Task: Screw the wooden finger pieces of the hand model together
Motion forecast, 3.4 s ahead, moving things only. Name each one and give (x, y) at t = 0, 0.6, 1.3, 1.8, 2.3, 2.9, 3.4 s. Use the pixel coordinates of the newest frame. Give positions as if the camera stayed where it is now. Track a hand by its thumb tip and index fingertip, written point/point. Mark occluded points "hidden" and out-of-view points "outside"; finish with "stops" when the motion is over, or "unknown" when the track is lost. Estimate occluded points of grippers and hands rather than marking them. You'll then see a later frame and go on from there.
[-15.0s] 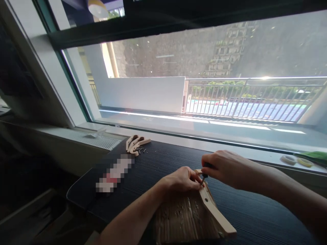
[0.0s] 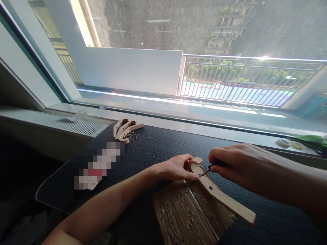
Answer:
black-handled screwdriver: (212, 166) (213, 165) (210, 164) (207, 163) stops
curved light wooden finger piece: (219, 194) (220, 193) (216, 195) (215, 192) (214, 190) stops
left hand: (198, 180)/(197, 167) (191, 170)/(188, 169) (203, 177)/(204, 177) (203, 177)/(204, 175) stops

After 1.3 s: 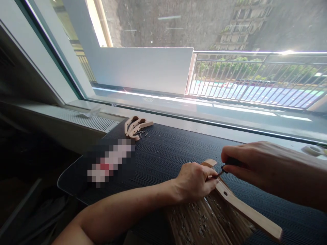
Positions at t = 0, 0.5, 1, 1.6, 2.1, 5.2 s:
curved light wooden finger piece: (237, 202) (236, 200) (233, 197) (231, 196) (231, 196) (240, 197)
left hand: (220, 181)/(220, 181) (219, 181)/(220, 179) (218, 180)/(221, 178) (218, 179)/(220, 176) (218, 180)/(220, 177) (219, 179)/(215, 187)

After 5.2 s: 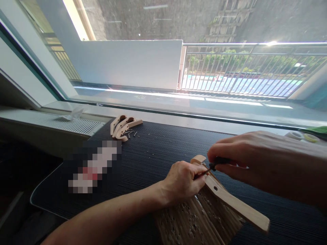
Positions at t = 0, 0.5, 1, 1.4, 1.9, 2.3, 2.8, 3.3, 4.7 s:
brown wooden board with holes: (197, 214) (197, 214) (197, 214) (197, 214) (192, 211) (190, 209) (191, 209) (193, 208) (199, 215)
left hand: (206, 177)/(203, 186) (207, 176)/(205, 184) (206, 177)/(210, 181) (203, 177)/(210, 180) (199, 173)/(199, 159) (202, 172)/(210, 163) (198, 173)/(201, 163) (201, 173)/(202, 163) (201, 173)/(202, 182)

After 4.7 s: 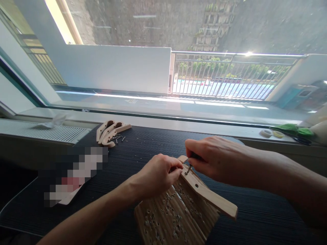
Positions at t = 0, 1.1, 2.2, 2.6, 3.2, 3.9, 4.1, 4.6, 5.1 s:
left hand: (180, 171)/(181, 180) (188, 173)/(192, 172) stops
right hand: (193, 158)/(198, 162) (199, 159)/(194, 156) (197, 158)/(200, 159) (200, 156)/(204, 162) (201, 158)/(206, 165) (205, 159)/(206, 167) (202, 160)/(207, 166) (198, 158)/(205, 166) (204, 158)/(201, 161)

